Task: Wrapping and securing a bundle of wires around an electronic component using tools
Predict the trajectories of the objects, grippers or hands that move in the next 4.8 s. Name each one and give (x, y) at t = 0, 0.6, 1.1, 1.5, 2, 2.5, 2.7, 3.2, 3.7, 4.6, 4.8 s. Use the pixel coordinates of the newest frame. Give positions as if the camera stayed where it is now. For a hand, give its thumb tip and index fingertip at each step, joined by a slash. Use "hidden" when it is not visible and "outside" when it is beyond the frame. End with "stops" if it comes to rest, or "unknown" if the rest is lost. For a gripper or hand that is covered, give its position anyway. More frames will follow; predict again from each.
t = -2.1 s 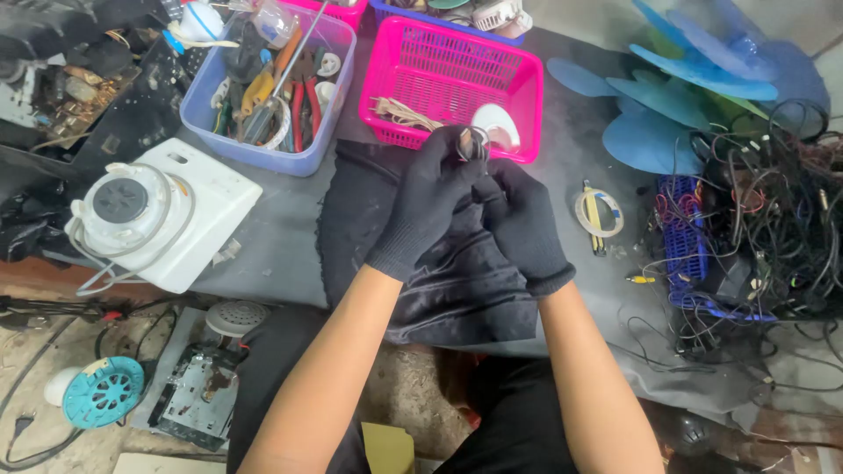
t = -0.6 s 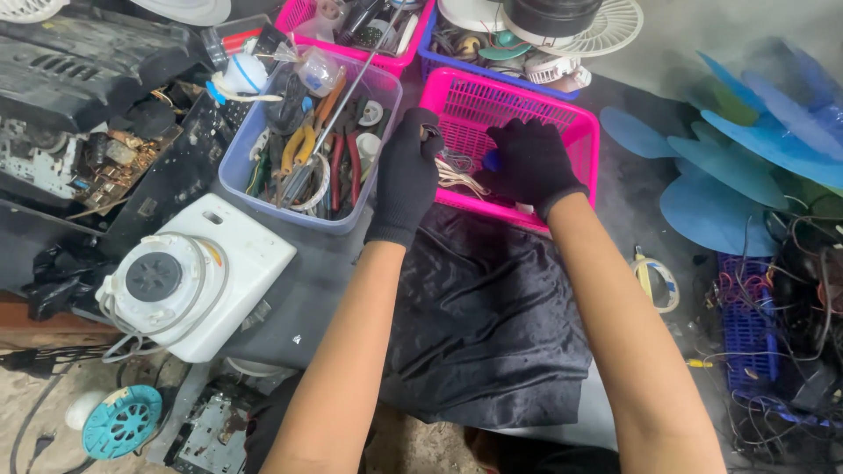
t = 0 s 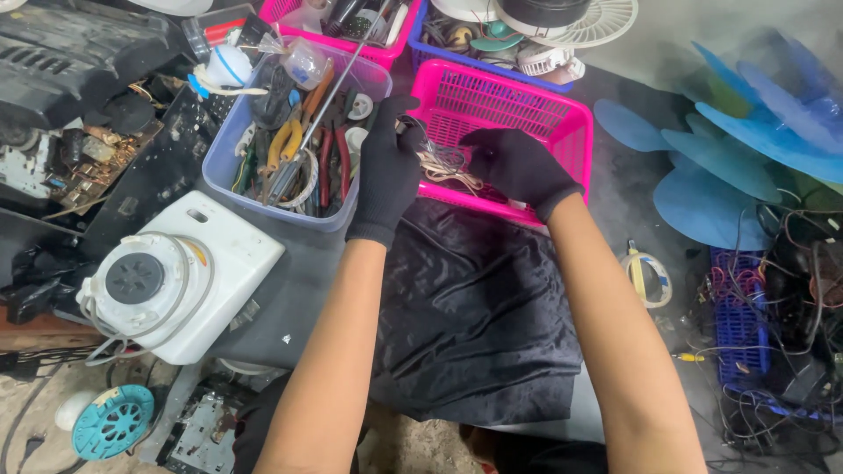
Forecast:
blue corded computer mouse: (479, 162) (504, 183) (514, 195) (534, 192) stops
left hand: (443, 137)/(445, 128) (440, 172)/(443, 176) (443, 164)/(445, 174) (473, 175)/(476, 160) (531, 199)/(513, 181) (530, 194)/(515, 174) (543, 202)/(540, 176) (625, 283)/(645, 254) (764, 384)/(768, 368) outside (828, 327)/outside
right hand: (472, 164)/(464, 149) (486, 194)/(483, 176) (505, 188)/(506, 176) (538, 169)/(537, 148) (552, 180)/(545, 151) (535, 167)/(542, 148) (546, 171)/(554, 149) (656, 267)/(650, 244) outside outside outside

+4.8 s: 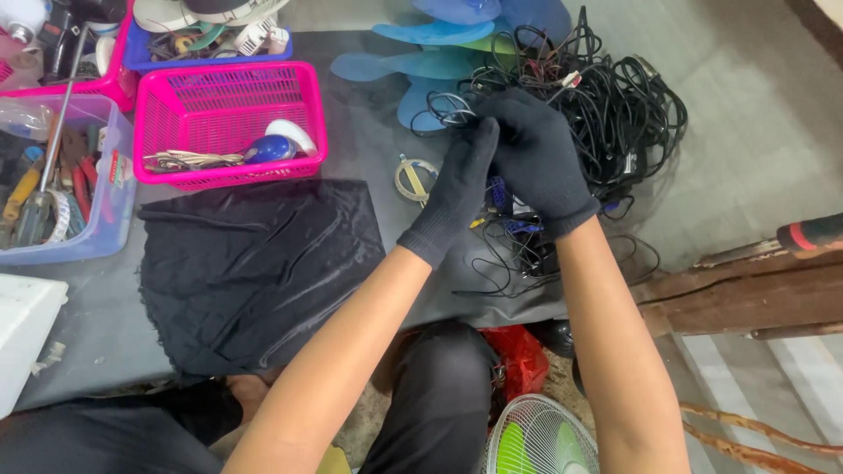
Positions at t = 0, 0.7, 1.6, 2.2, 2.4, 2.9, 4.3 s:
thin black cable with plug: (454, 112) (381, 81) (398, 99) (415, 122) (382, 123) (396, 113) (488, 111)
left hand: (478, 146)/(493, 124) (382, 89)/(395, 125) (411, 96)/(418, 95) (426, 147)/(429, 161) (387, 129)/(394, 159) (417, 123)/(418, 130) (519, 120)/(505, 115)
right hand: (480, 128)/(475, 125) (523, 112)/(529, 92) (421, 138)/(419, 102) (516, 117)/(505, 131) (542, 120)/(531, 130) (535, 107)/(519, 124) (513, 108)/(504, 123)

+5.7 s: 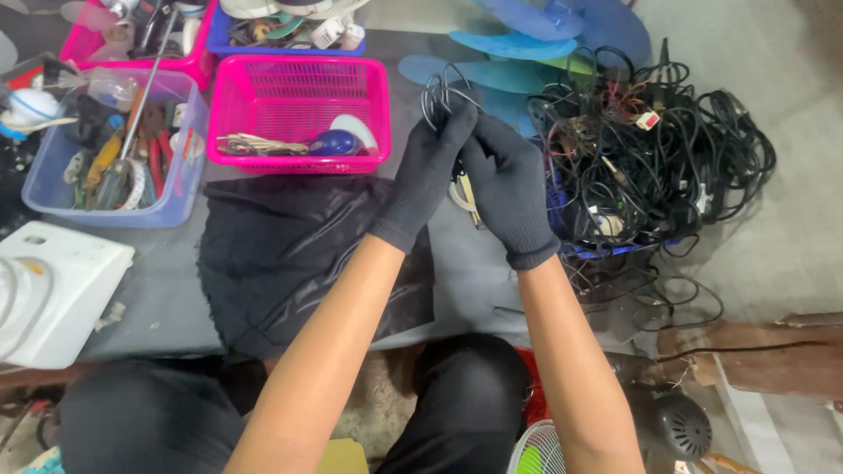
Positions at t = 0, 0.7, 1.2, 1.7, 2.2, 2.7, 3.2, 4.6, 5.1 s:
thin black cable with plug: (449, 99) (273, 139) (318, 214) (312, 204) (338, 168) (323, 151) (347, 143) (371, 172) (365, 190)
left hand: (480, 99)/(475, 119) (276, 143)/(296, 131) (255, 160)/(271, 170) (265, 170)/(217, 159) (334, 190)/(337, 186) (310, 163)/(317, 155) (334, 179)/(334, 168) (336, 189)/(343, 193) (339, 192)/(343, 187)
right hand: (461, 130)/(455, 115) (283, 179)/(296, 155) (343, 152)/(333, 163) (349, 148)/(337, 159) (343, 150)/(336, 142) (318, 190)/(332, 178) (346, 172)/(344, 180) (368, 177)/(368, 150) (344, 200)/(354, 155)

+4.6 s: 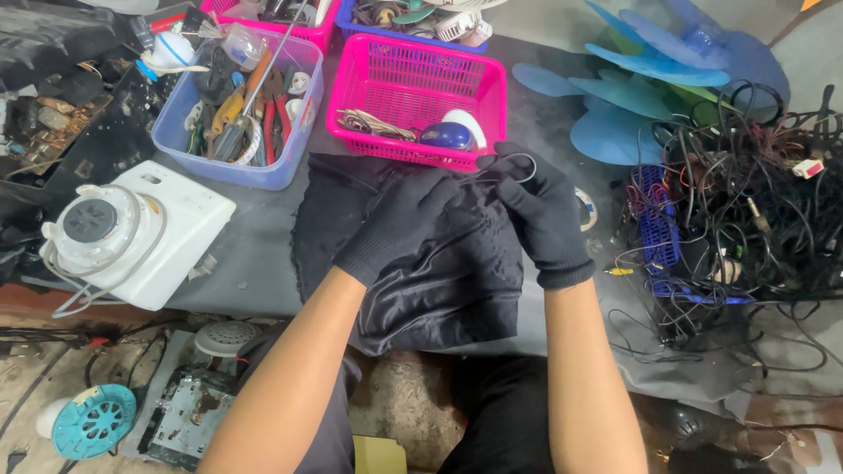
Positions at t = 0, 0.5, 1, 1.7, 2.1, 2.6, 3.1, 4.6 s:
thin black cable with plug: (498, 171) (487, 189) (465, 180) (462, 154) (458, 164) (450, 161) (450, 164) (444, 158)
left hand: (460, 183)/(459, 188) (457, 187)/(458, 183) (449, 178)/(456, 175) (450, 173)/(454, 152) (465, 174)/(463, 153) (465, 171)/(459, 153) (465, 176)/(462, 156) (446, 159)/(445, 145)
right hand: (497, 176)/(498, 148) (467, 196)/(488, 152) (472, 193)/(469, 183) (479, 161)/(475, 158) (467, 159)/(462, 170) (457, 158)/(453, 181) (454, 172)/(454, 195) (444, 170)/(448, 196)

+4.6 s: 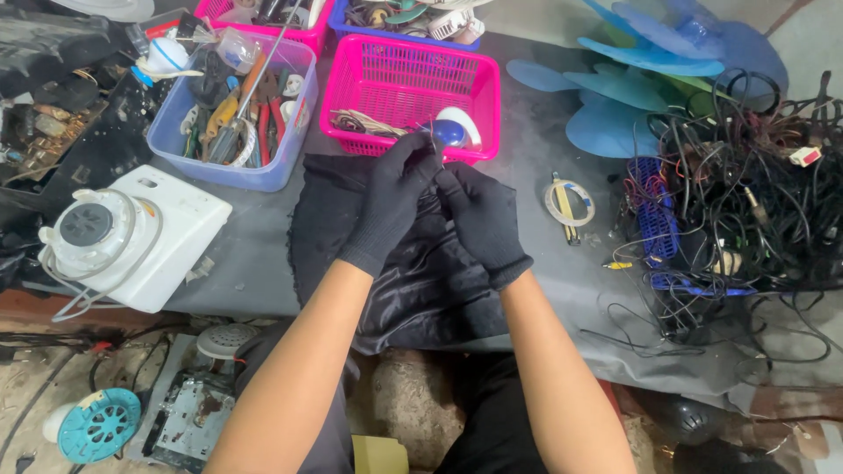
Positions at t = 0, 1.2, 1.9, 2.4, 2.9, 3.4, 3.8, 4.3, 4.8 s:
thin black cable with plug: (437, 154) (493, 152) (489, 147) (482, 158) (452, 172) (440, 162) (440, 159) (446, 162) (438, 164)
left hand: (439, 155)/(439, 142) (492, 194)/(471, 164) (469, 194)/(466, 168) (461, 188)/(450, 175) (447, 175)/(443, 170) (440, 164)/(440, 157) (438, 159)/(431, 158) (448, 158)/(451, 144) (435, 154)/(437, 153)
right hand: (437, 166)/(442, 192) (502, 133)/(490, 147) (490, 140)/(473, 142) (515, 156)/(528, 117) (472, 187)/(463, 179) (452, 180)/(447, 164) (442, 180)/(440, 171) (448, 181)/(457, 168) (441, 178)/(444, 155)

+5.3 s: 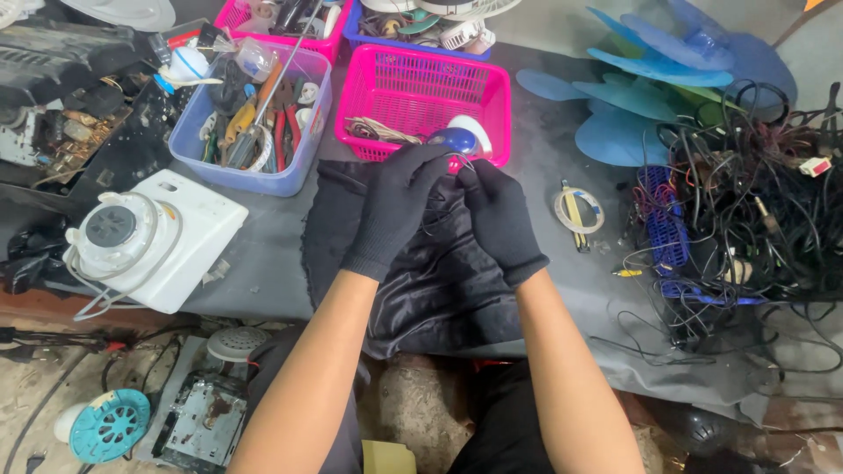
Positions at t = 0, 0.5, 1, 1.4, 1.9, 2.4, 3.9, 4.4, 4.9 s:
thin black cable with plug: (457, 163) (463, 154) (459, 159) (453, 165) (472, 164) (484, 194) (484, 189) (517, 164) (448, 169)
left hand: (452, 159)/(453, 150) (452, 156)/(455, 140) (459, 167)/(462, 156) (458, 171)/(453, 160) (469, 173)/(466, 140) (496, 201)/(489, 152) (468, 212)/(461, 205) (458, 204)/(449, 196) (406, 145)/(408, 144)
right hand: (462, 170)/(460, 184) (474, 160)/(466, 179) (462, 166)/(465, 168) (447, 187)/(458, 167) (468, 170)/(473, 148) (515, 135)/(484, 153) (543, 144)/(531, 154) (535, 132)/(510, 137) (478, 166)/(474, 175)

